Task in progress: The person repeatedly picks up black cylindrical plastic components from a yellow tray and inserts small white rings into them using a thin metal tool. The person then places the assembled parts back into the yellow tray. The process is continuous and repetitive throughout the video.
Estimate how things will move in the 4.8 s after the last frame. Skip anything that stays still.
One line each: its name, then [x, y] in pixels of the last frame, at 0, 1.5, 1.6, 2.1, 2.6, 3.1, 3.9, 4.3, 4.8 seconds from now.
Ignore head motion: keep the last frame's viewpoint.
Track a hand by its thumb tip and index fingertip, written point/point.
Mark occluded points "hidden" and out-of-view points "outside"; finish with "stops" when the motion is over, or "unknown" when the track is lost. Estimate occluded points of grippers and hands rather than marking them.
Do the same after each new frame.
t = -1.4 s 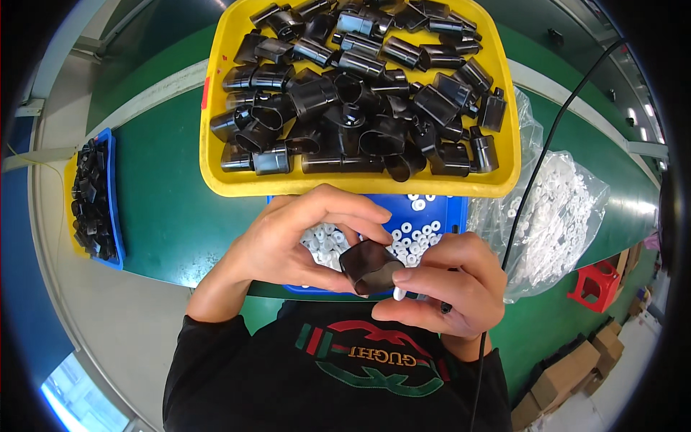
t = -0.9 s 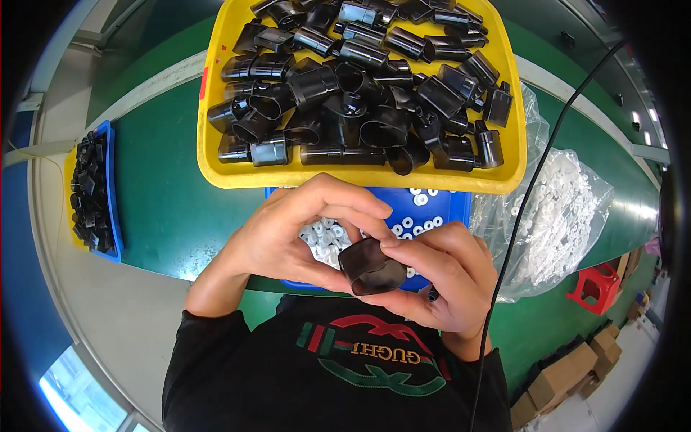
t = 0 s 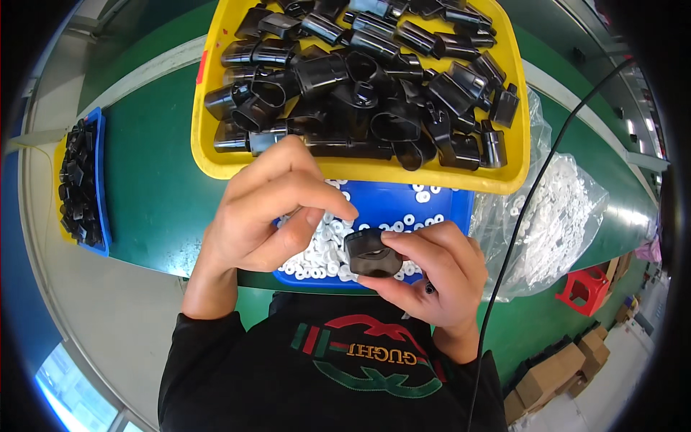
black plastic shell: [373, 253] [364, 252] [360, 252] [360, 254] [350, 249] [352, 210] outside outside outside
black plastic shell: [226, 100] [226, 100] [226, 100] [226, 100] [226, 100] [226, 100] hidden hidden [267, 89]
thin black rod tool: [430, 288] [382, 252] [375, 253] [375, 252] [385, 261] hidden hidden hidden [424, 204]
left hand: [317, 219]/[342, 206] [370, 269]/[376, 241] [370, 270]/[376, 241] [369, 273]/[375, 245] [359, 261]/[366, 240] [333, 251]/[335, 180] outside [296, 55]/[295, 30] [274, 110]/[281, 71]
right hand: [365, 275]/[390, 232] [407, 322]/[444, 324] [393, 322]/[433, 324] [398, 332]/[423, 323] [406, 324]/[423, 330] [384, 232]/[381, 223] [342, 208]/[341, 198] [341, 214]/[344, 204] [349, 219]/[352, 207]

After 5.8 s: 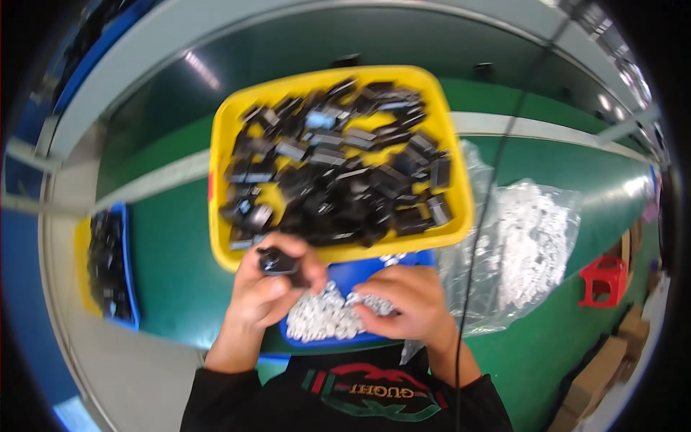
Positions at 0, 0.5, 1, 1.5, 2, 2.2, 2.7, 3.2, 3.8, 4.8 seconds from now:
black plastic shell: [281, 265] [321, 291] [345, 301] [351, 309] [358, 302] [358, 298] [331, 319] [334, 314] [336, 317] [294, 319]
thin black rod tool: [404, 287] [408, 314] [409, 323] [409, 333] [415, 329] [413, 325] [407, 338] [341, 312] [336, 314] [396, 306]
small white ring: hidden [366, 302] hidden hidden hidden hidden hidden hidden hidden [307, 319]
left hand: [276, 294]/[296, 250] [344, 318]/[338, 277] [336, 319]/[340, 283] [341, 325]/[349, 293] [277, 266]/[281, 272] [283, 279]/[294, 278] [351, 326]/[360, 300] [355, 325]/[347, 306] [356, 325]/[348, 307] [325, 313]/[309, 313]
right hand: [356, 305]/[362, 292] [360, 313]/[366, 292] [367, 333]/[376, 312] [359, 322]/[366, 290] [367, 314]/[374, 287] [367, 312]/[374, 285] [370, 332]/[358, 307] [380, 355]/[396, 369] [358, 375]/[373, 365] [429, 370]/[442, 367]

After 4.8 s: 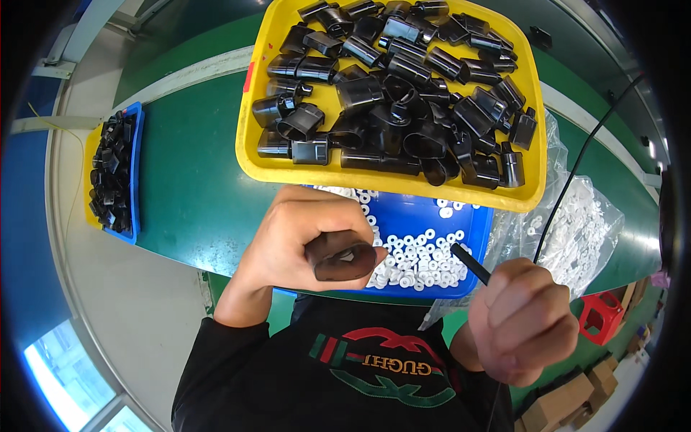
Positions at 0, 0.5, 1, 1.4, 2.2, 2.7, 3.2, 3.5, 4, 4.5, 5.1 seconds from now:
black plastic shell: [341, 256] [463, 164] outside outside outside stops
black plastic shell: [301, 121] [301, 121] [301, 121] [301, 118] [300, 112] [304, 125] [308, 171] [361, 220] [366, 235] [380, 238] [406, 239]
thin black rod tool: [475, 267] [475, 233] [475, 216] [472, 216] [479, 222] [482, 229] [483, 226] [446, 273] [460, 292] [422, 291] [432, 283]
left hand: [369, 253]/[353, 250] [386, 206]/[367, 159] outside outside [312, 129]/[300, 101] [301, 137]/[303, 110] [286, 184]/[319, 125] [334, 252]/[358, 182] [368, 267]/[352, 221] [388, 264]/[371, 223] [293, 215]/[282, 198]
right hand: [501, 359]/[502, 355] [447, 289]/[451, 284] [414, 239]/[419, 238] [410, 228]/[416, 230] [415, 218]/[418, 211] [419, 216]/[422, 205] [409, 224]/[414, 213] [419, 245]/[429, 230] [410, 272]/[426, 240] [375, 271]/[397, 220] [399, 262]/[413, 201]

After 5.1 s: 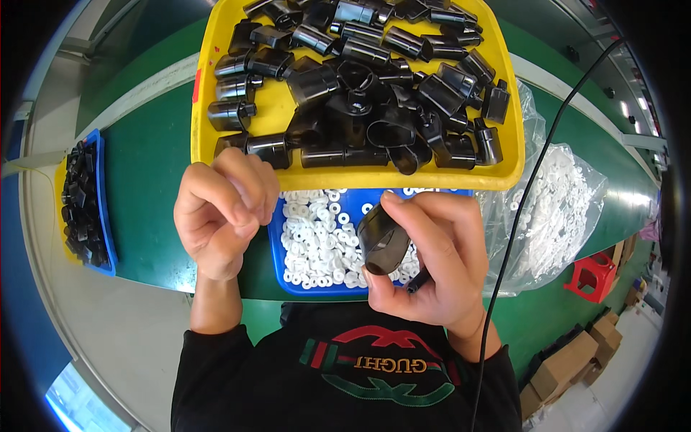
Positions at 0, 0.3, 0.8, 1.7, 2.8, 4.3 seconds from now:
black plastic shell: [383, 238] [381, 234] [322, 258] [338, 254] [347, 245] outside
thin black rod tool: [418, 281] [415, 277] [424, 310] [364, 260] hidden hidden
left hand: [255, 229]/[239, 213] [292, 228]/[289, 221] [342, 278]/[354, 201] [359, 266]/[363, 240] [368, 261]/[366, 231] outside
right hand: [379, 260]/[385, 196] [375, 259]/[383, 191] [374, 301]/[375, 251] [395, 358]/[443, 350] [363, 304]/[407, 313] [363, 219]/[368, 218]

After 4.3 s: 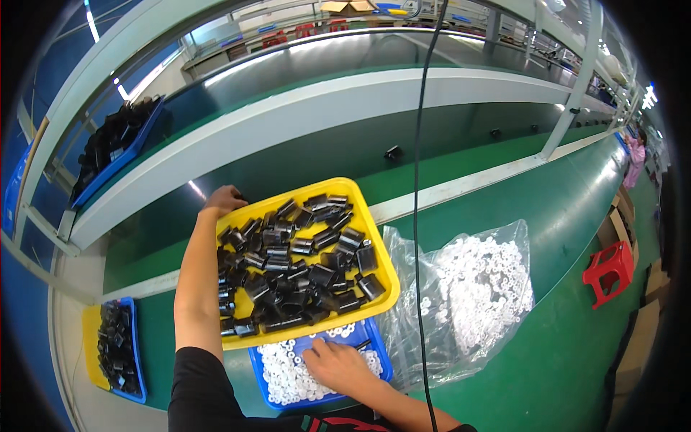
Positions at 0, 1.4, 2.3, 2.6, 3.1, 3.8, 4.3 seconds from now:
black plastic shell: [241, 198] [360, 159] stops
black plastic shell: [245, 326] [240, 328] [272, 360] [284, 357] [291, 362] [298, 371] [297, 371]
thin black rod tool: hidden hidden hidden hidden hidden [302, 370] [279, 363]
left hand: [245, 205]/[237, 196] [247, 340]/[239, 318] [276, 376]/[267, 354] [286, 377]/[281, 356] [293, 380]/[283, 359] [315, 385]/[307, 363] [316, 381]/[306, 363]
right hand: [317, 361]/[318, 360] [312, 374]/[303, 369] [326, 370]/[315, 363] [308, 379]/[290, 368] [305, 379]/[293, 352] [317, 386]/[358, 400] [285, 397]/[304, 393]

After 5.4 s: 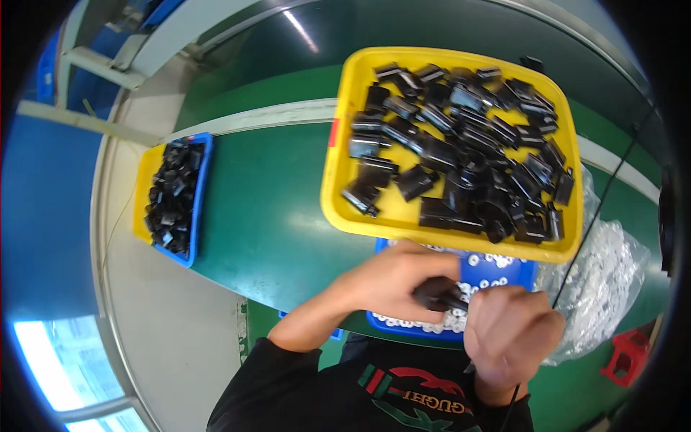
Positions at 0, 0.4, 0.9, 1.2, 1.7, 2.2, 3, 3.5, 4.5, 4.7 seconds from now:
black plastic shell: [436, 294] [393, 265] [375, 245] [348, 226] [387, 123] [407, 36] [455, 45] hidden hidden hidden
black plastic shell: [377, 173] [377, 173] [377, 173] [377, 173] [377, 173] [377, 173] [377, 173] [387, 177] [426, 223] [453, 251]
thin black rod tool: [459, 305] [507, 314] [627, 282] hidden hidden hidden hidden [609, 297] [533, 305] [533, 309]
small white ring: hidden hidden [369, 238] [345, 219] hidden hidden hidden hidden hidden hidden
left hand: [446, 313]/[444, 288] [411, 268]/[402, 261] [392, 249]/[381, 240] [363, 223]/[351, 218] [383, 137]/[362, 125] [419, 51]/[394, 30] [398, 104]/[393, 79] [392, 180]/[392, 157] [435, 257]/[422, 211] [449, 273]/[459, 230]
right hand: [486, 360]/[500, 363] [487, 418]/[506, 403] [527, 416]/[573, 395] unknown

